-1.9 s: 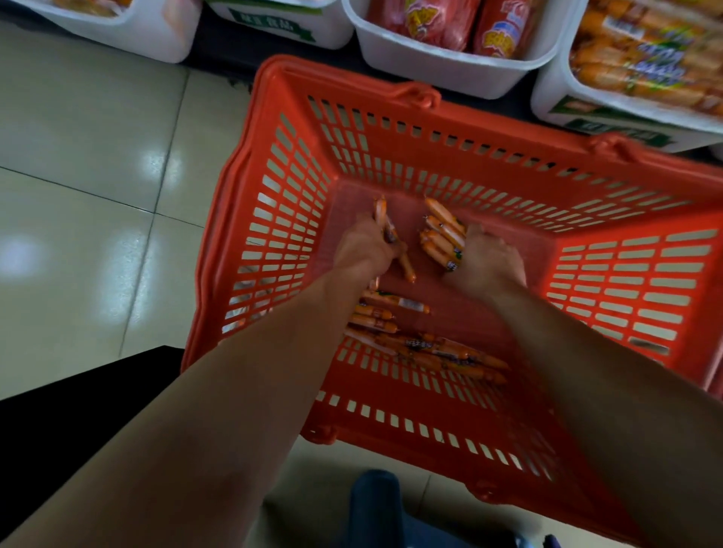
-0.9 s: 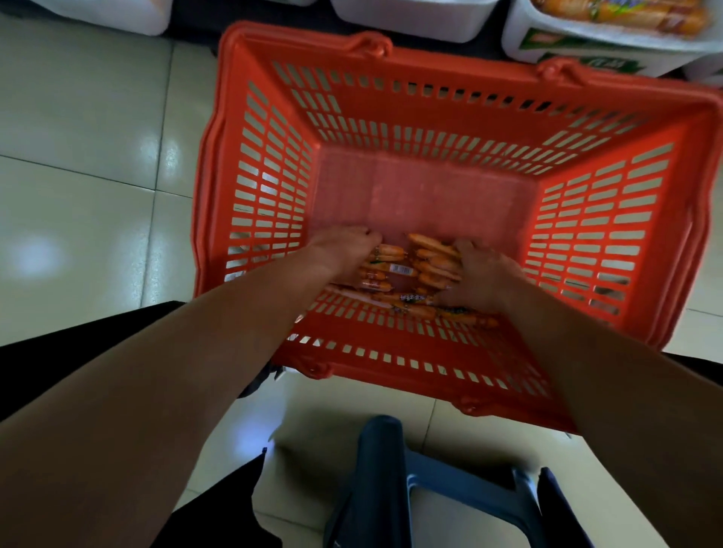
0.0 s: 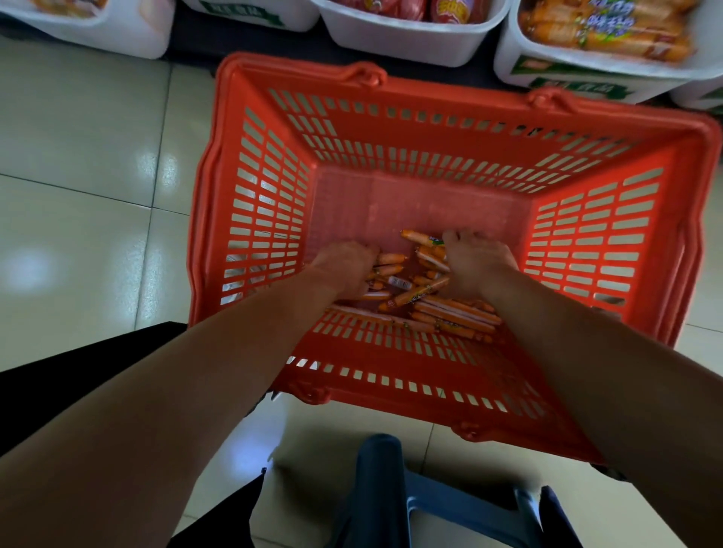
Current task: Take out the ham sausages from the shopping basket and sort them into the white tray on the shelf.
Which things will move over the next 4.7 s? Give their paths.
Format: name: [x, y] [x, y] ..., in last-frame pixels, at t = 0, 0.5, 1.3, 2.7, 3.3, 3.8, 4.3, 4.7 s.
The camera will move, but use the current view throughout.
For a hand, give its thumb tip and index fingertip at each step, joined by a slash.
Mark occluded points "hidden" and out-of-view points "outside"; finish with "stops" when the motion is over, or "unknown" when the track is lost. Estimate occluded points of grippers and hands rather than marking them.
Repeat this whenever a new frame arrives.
small bunch of orange sausages: [376, 266] [373, 276] [369, 162] outside outside outside outside outside
bunch of orange sausages: [437, 253] [436, 261] [598, 153] outside outside [625, 0] [608, 0] [608, 0]
left hand: [366, 285]/[371, 253] [366, 287]/[371, 261] [368, 193]/[356, 162] outside outside outside outside outside
right hand: [436, 291]/[448, 242] [428, 291]/[443, 266] [542, 183]/[573, 135] outside [684, 14]/outside outside outside outside

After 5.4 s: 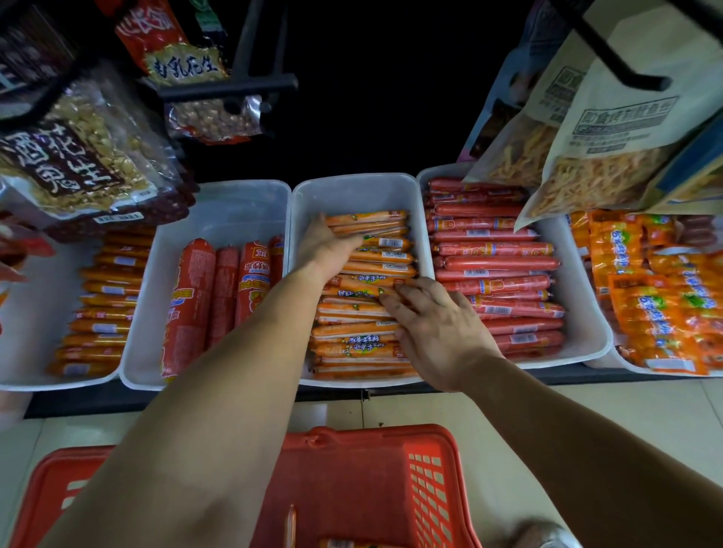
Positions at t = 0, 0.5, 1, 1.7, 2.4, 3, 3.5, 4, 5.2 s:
small bunch of orange sausages: [367, 226] [368, 225] [325, 274] hidden hidden hidden hidden hidden hidden
small bunch of orange sausages: outside outside outside outside [251, 524] [251, 522] [292, 515] [235, 502] [221, 525]
bunch of orange sausages: [356, 544] [356, 544] [356, 544] outside outside [360, 521] [366, 517] outside [334, 545]
single orange sausage: [290, 528] [290, 528] [290, 528] [290, 528] [290, 528] [290, 528] outside hidden hidden
left hand: [365, 236]/[345, 222] [365, 236]/[353, 219] [212, 467]/[223, 451] outside outside/[219, 539] outside/[213, 540] outside/[265, 536] outside/[203, 534] outside
right hand: [399, 328]/[387, 295] [397, 329]/[384, 291] [353, 415]/[356, 365] outside outside outside/[364, 528] outside/[373, 542] outside outside

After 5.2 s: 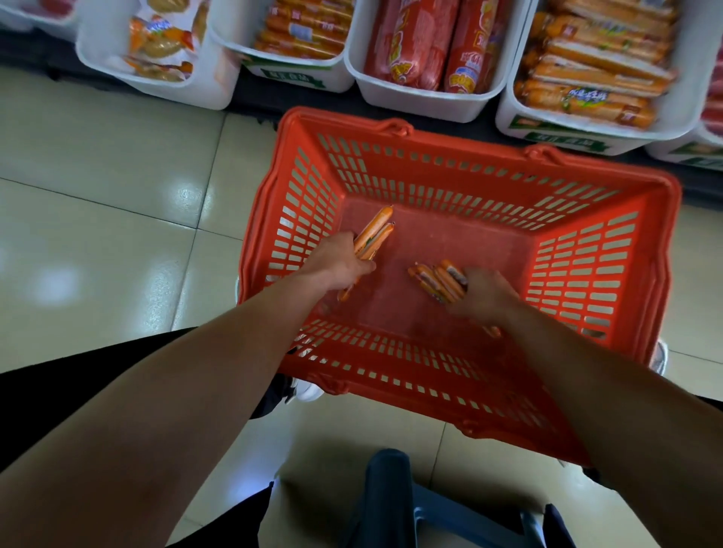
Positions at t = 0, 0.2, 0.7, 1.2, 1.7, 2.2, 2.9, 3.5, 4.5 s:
small bunch of orange sausages: [364, 249] [369, 229] [466, 88] [460, 44] outside outside outside outside outside
bunch of orange sausages: [450, 289] [464, 247] outside [605, 51] [591, 99] stops
left hand: [375, 262]/[359, 251] [382, 246]/[362, 231] [480, 124]/[452, 95] [470, 72]/[451, 52] [608, 39]/outside [630, 33]/outside [619, 16]/outside outside outside
right hand: [446, 312]/[457, 293] [459, 273]/[474, 258] [703, 120]/outside [607, 85]/[624, 44] outside [633, 46]/outside [662, 7]/outside [700, 26]/outside [713, 20]/outside

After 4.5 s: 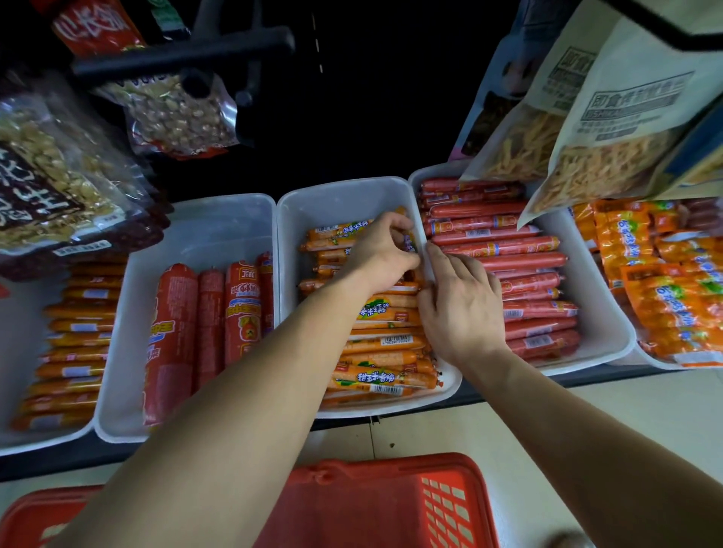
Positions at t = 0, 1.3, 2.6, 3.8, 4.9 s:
small bunch of orange sausages: [345, 251] [373, 248] [374, 243] [363, 243] [358, 256]
left hand: [422, 255]/[411, 221] [376, 250]/[326, 228] [355, 235]/[338, 219] [385, 269]/[364, 227] [389, 324]/[351, 276]

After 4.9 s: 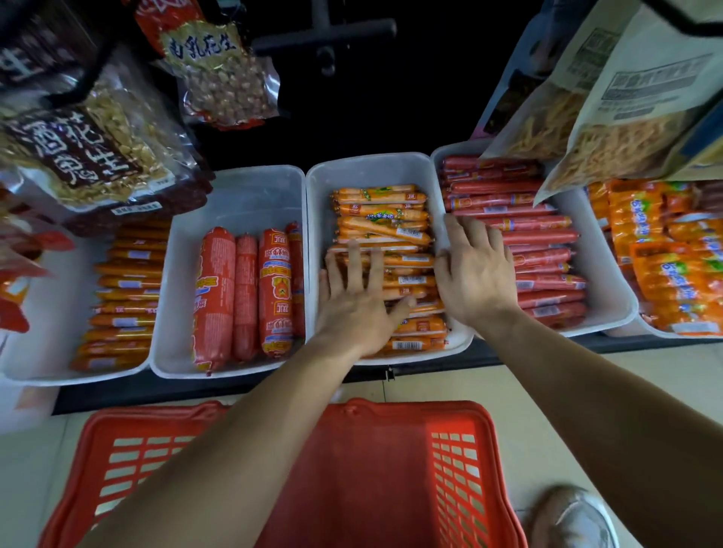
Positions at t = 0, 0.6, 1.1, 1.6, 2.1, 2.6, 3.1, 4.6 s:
left hand: [409, 288]/[374, 245] [371, 249]/[361, 239] [371, 224]/[361, 228] [360, 201]/[348, 195] [366, 194]/[352, 192] [368, 209]/[345, 200] [368, 263]/[366, 251] [379, 295]/[368, 290]
right hand: [443, 249]/[451, 214] [387, 278]/[384, 225] [389, 231]/[386, 190] [386, 225]/[395, 179] [395, 221]/[402, 186] [398, 228]/[403, 200] [392, 280]/[389, 233] [399, 289]/[392, 246]

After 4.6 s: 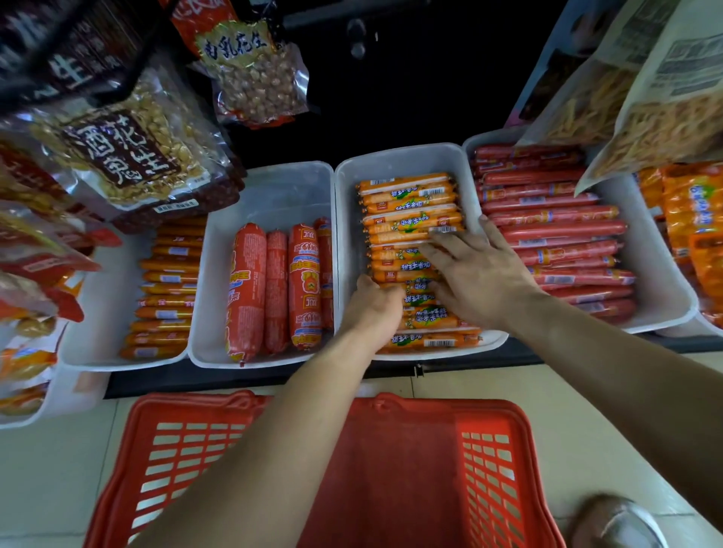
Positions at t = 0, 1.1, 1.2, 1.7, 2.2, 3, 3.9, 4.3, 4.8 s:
left hand: [408, 289]/[396, 285] [434, 313]/[388, 285] [432, 308]/[387, 282] [423, 275]/[381, 261] [404, 206]/[382, 206] [397, 195]/[385, 185] [437, 319]/[398, 277] [435, 320]/[389, 274] [420, 312]/[388, 271]
right hand: [428, 284]/[421, 239] [418, 334]/[418, 254] [418, 335]/[418, 256] [410, 282]/[415, 210] [417, 251]/[417, 189] [409, 225]/[412, 179] [436, 301]/[424, 250] [439, 312]/[421, 256] [459, 331]/[422, 236]

